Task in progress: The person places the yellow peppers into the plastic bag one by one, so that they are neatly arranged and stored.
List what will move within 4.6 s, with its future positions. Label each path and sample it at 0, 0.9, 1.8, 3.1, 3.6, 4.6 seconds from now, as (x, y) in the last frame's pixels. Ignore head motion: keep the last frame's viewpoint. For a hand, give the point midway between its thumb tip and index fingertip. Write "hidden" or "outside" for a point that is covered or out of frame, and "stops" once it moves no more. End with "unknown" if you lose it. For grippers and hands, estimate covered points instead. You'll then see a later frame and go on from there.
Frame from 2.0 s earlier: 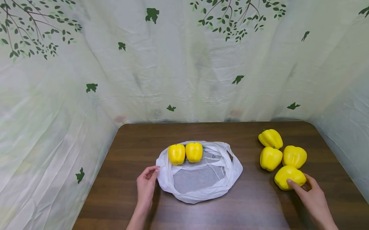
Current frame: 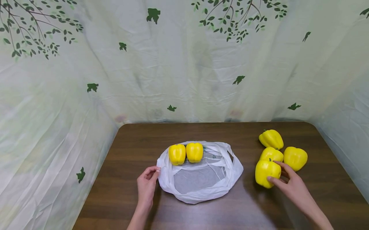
yellow bell pepper: (268, 173) (257, 169) (246, 162) (230, 156) (224, 155) (217, 154)
right hand: (263, 168) (250, 162) (238, 157) (222, 152) (216, 152) (208, 150)

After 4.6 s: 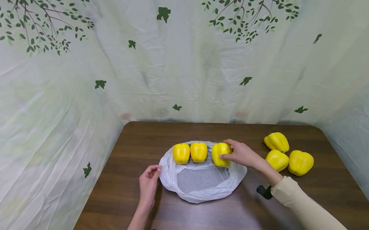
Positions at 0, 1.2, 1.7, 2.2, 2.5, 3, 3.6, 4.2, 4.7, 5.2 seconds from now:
right hand: (213, 150) (208, 148) (205, 148) (206, 148) (206, 147) (207, 144) (216, 145) (235, 149) (252, 152) (271, 156)

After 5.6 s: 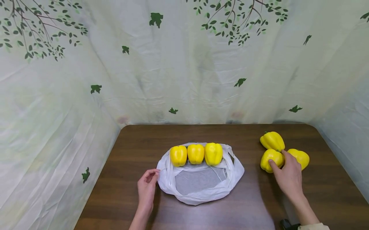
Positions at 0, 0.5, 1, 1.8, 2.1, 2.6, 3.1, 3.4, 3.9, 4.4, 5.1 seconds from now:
yellow bell pepper: (272, 160) (268, 159) (266, 160) (263, 161) (259, 159) (251, 161) (243, 164) (238, 166) (228, 169) (222, 173) (210, 176)
right hand: (268, 155) (261, 155) (258, 154) (256, 155) (252, 155) (245, 155) (237, 158) (232, 160) (223, 163) (216, 167) (205, 171)

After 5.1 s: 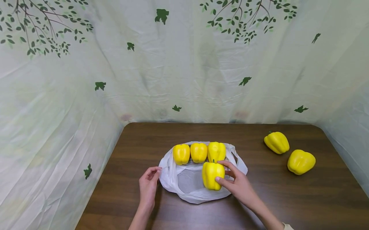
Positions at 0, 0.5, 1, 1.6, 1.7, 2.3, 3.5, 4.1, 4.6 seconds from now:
yellow bell pepper: (213, 176) (207, 176) (199, 176) (191, 178) (190, 179) (185, 180) stops
right hand: (208, 170) (201, 171) (194, 172) (185, 173) (184, 173) (178, 174) (179, 173) (184, 172) (193, 171)

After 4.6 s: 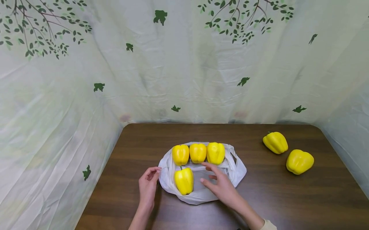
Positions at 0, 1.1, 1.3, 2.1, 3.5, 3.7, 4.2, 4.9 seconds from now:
right hand: (192, 171) (215, 173) (218, 173) (235, 169) (273, 167) (281, 167) (295, 161) (299, 153)

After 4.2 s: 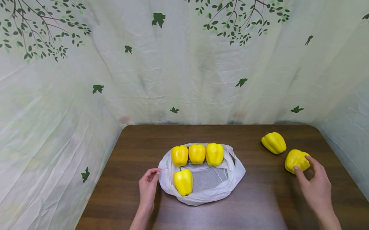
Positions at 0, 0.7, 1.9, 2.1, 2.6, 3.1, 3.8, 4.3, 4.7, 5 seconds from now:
yellow bell pepper: (298, 162) (298, 162) (297, 162) (297, 162) (295, 162) (291, 163) (282, 163) (274, 162) (268, 162) (262, 162)
right hand: (293, 161) (297, 153) (295, 157) (295, 156) (294, 159) (288, 159) (277, 158) (270, 157) (263, 157) (256, 158)

